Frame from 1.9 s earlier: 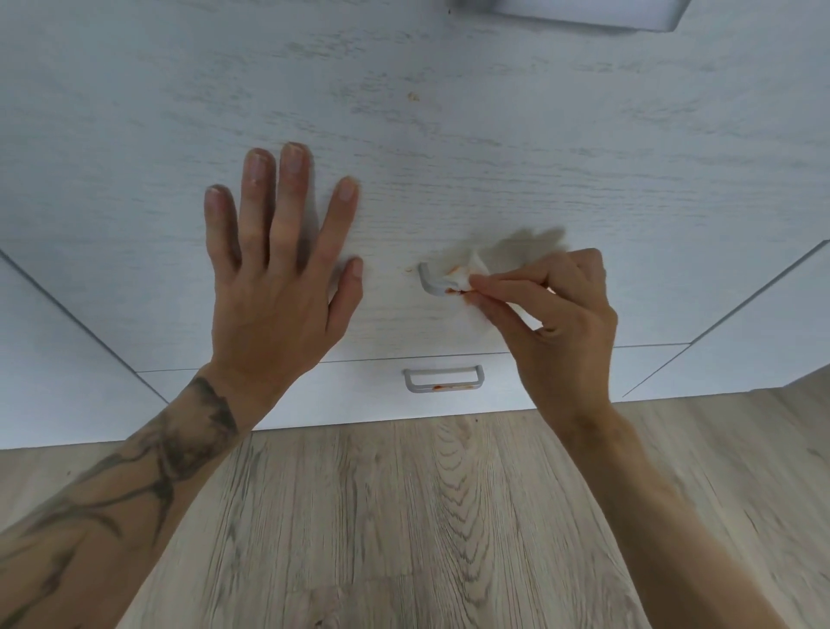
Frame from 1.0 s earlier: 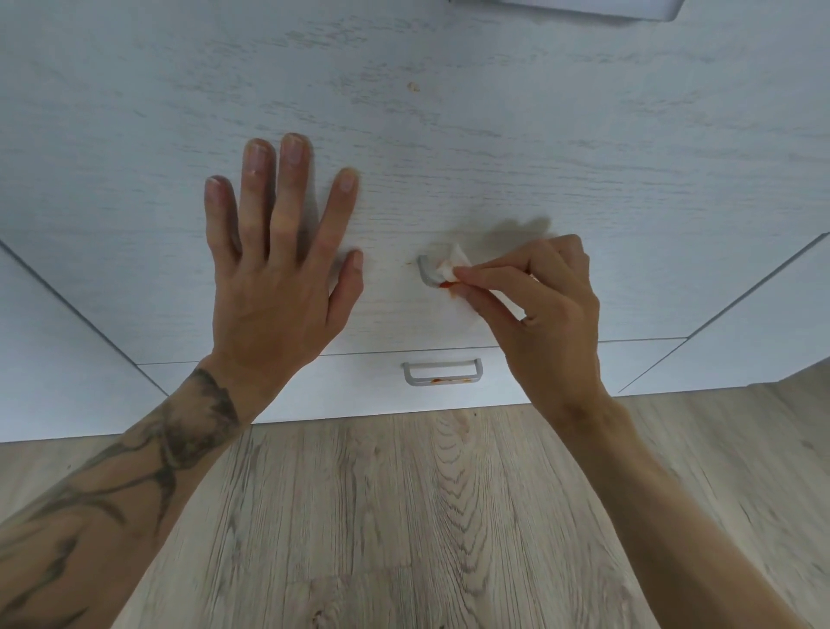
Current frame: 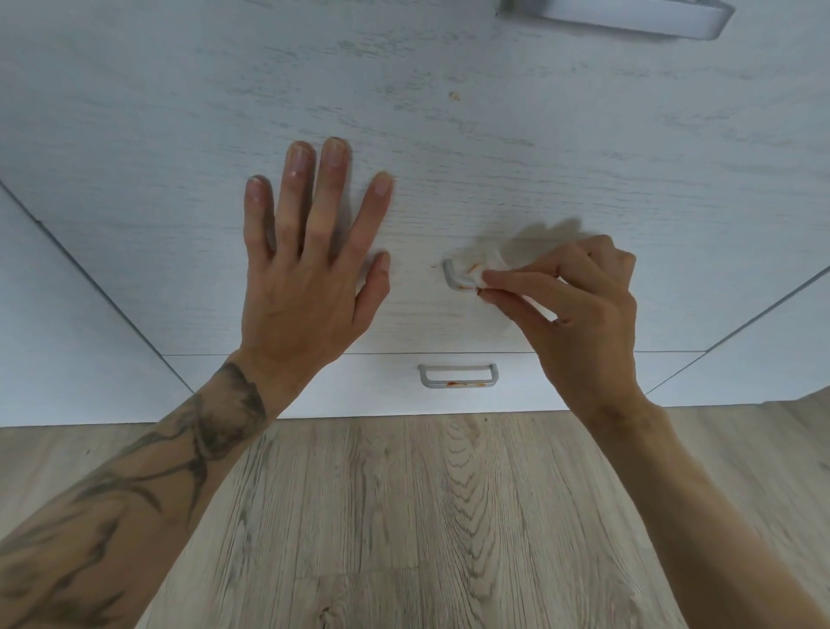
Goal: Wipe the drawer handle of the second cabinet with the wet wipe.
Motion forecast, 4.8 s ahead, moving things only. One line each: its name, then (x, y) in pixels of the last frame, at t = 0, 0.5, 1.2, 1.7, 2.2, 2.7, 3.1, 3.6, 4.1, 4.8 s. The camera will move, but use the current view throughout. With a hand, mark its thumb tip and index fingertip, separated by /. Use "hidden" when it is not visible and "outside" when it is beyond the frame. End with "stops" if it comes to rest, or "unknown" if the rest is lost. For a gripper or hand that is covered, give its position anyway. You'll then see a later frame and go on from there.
white wet wipe with orange stains: (477, 268) (464, 275) (460, 265) (475, 269) (466, 280) (464, 287) (461, 280) (470, 264) (554, 272) (541, 292)
right hand: (495, 284)/(498, 272) (468, 290)/(473, 280) (452, 282)/(462, 284) (484, 287)/(490, 284) (451, 290)/(460, 276) (448, 266)/(452, 281) (457, 268)/(458, 289) (471, 284)/(479, 283) (571, 287)/(578, 270) (556, 306)/(569, 278)

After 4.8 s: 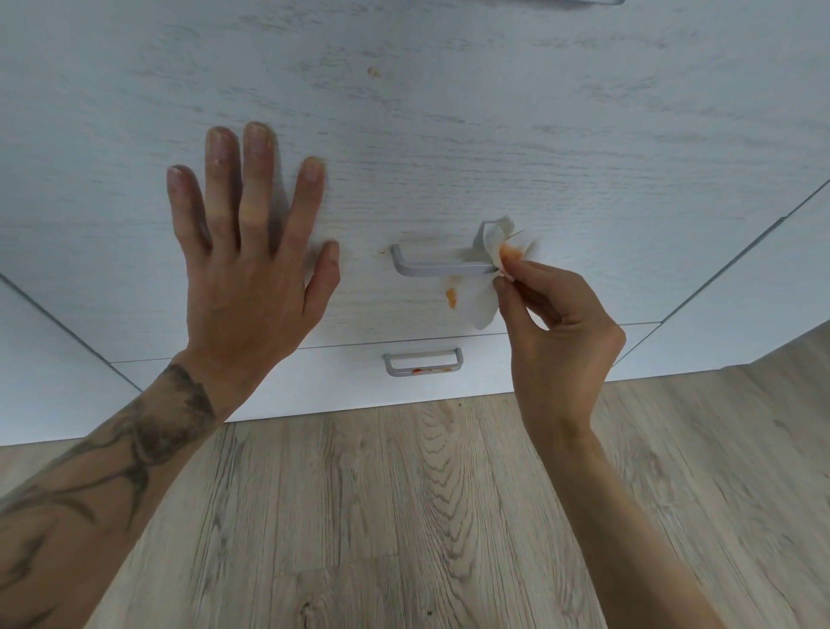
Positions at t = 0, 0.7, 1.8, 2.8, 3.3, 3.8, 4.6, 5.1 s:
white wet wipe with orange stains: (490, 271) (456, 369) (434, 368) (416, 370) (402, 373) (391, 380) stops
left hand: (322, 234)/(288, 155) (328, 326)/(304, 268) stops
right hand: (507, 284)/(516, 255) (475, 364)/(470, 347) (451, 368)/(456, 363) (434, 371)/(434, 365) (413, 371)/(413, 367) (396, 370)/(399, 368) (399, 369)/(398, 374) (391, 361)/(389, 367)

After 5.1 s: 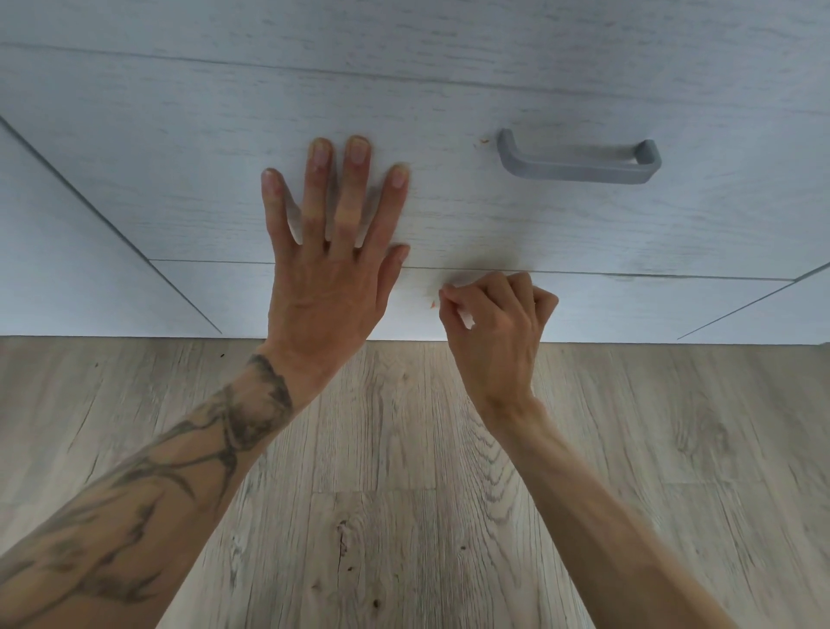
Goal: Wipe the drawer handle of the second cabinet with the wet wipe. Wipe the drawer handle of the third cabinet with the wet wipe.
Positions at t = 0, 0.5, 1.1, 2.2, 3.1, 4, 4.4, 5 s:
white wet wipe with orange stains: (454, 311) (452, 317) (496, 317) (512, 296) (528, 295) (442, 295) (366, 227) hidden
left hand: (397, 240)/(376, 167) (397, 242)/(377, 171) (397, 241)/(375, 168) (399, 241)/(377, 170) (398, 242)/(375, 167) (384, 248)/(373, 169) (259, 216)/(215, 83) unknown
right hand: (455, 293)/(453, 300) (459, 302)/(462, 304) (514, 309)/(515, 306) (540, 290)/(542, 293) (543, 310)/(545, 300) (452, 299)/(456, 294) (401, 235)/(415, 226) unknown

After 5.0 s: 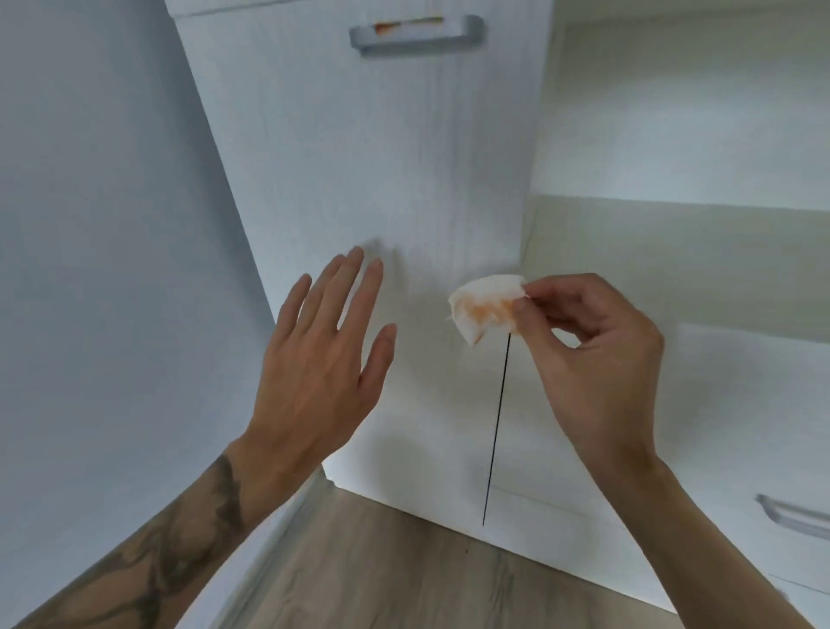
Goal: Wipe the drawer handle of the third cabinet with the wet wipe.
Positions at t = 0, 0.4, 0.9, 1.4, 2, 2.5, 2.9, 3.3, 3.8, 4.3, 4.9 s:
white wet wipe with orange stains: (488, 305) (424, 51) (440, 16) (441, 36) (451, 40) (402, 44) (370, 40) (379, 45) (351, 35) (348, 44) (354, 44)
left hand: (384, 320)/(365, 259) (287, 75)/outside (320, 68)/outside (331, 78)/outside (331, 80)/outside (331, 80)/outside (329, 77)/outside (330, 80)/outside stops
right hand: (522, 306)/(527, 295) (481, 45)/(466, 13) outside (448, 17)/(445, 3) (456, 14)/(460, 8) (406, 22)/(407, 12) (370, 17)/(373, 12) (388, 27)/(386, 14) (366, 20)/(364, 19) (344, 11)/(349, 22) (349, 18)/(355, 31)

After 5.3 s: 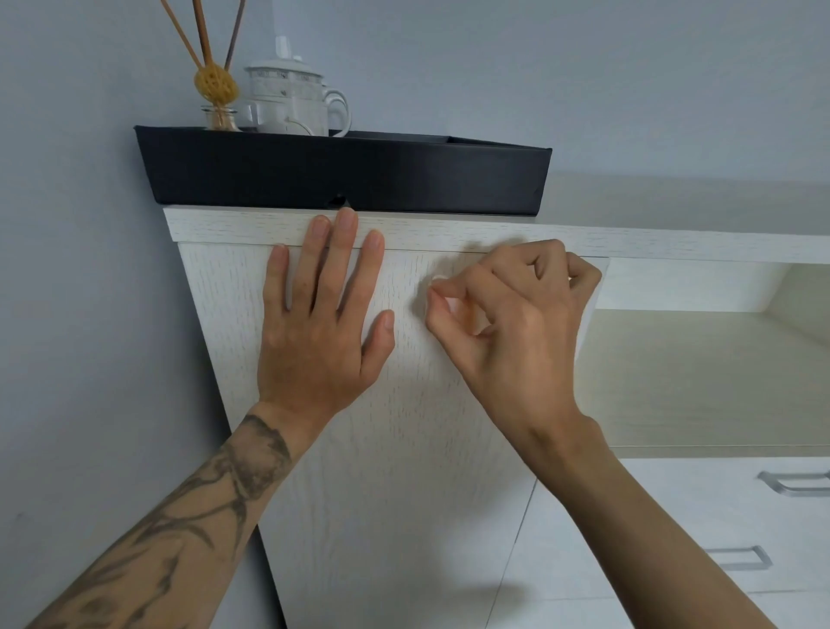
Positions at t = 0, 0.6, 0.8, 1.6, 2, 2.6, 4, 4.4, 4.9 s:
white wet wipe with orange stains: (458, 307) (456, 306) (456, 308) (469, 311) (556, 294) (537, 289) (528, 285) (470, 281) (503, 282)
right hand: (444, 283)/(451, 298) (440, 286)/(445, 288) (442, 286)/(443, 292) (483, 297)/(478, 291) (577, 290)/(575, 289) (558, 310)/(572, 291) (543, 303)/(558, 287) (511, 315)/(511, 297) (546, 314)/(544, 303)

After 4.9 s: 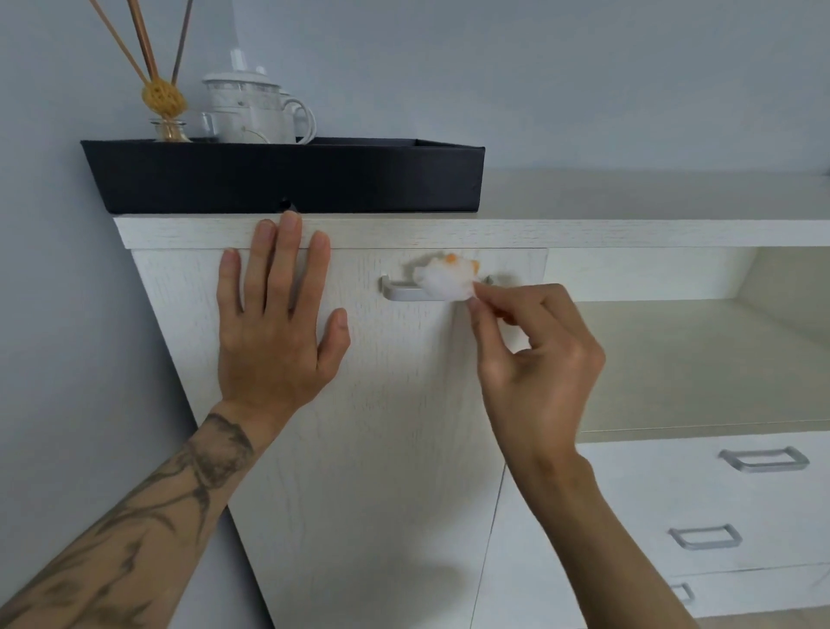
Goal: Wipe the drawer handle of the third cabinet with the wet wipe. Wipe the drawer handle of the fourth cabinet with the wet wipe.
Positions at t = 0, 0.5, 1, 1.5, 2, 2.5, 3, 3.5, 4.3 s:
white wet wipe with orange stains: (447, 276) (430, 235) outside hidden hidden hidden hidden hidden hidden
right hand: (489, 305)/(485, 294) (464, 250)/(465, 243) outside unknown

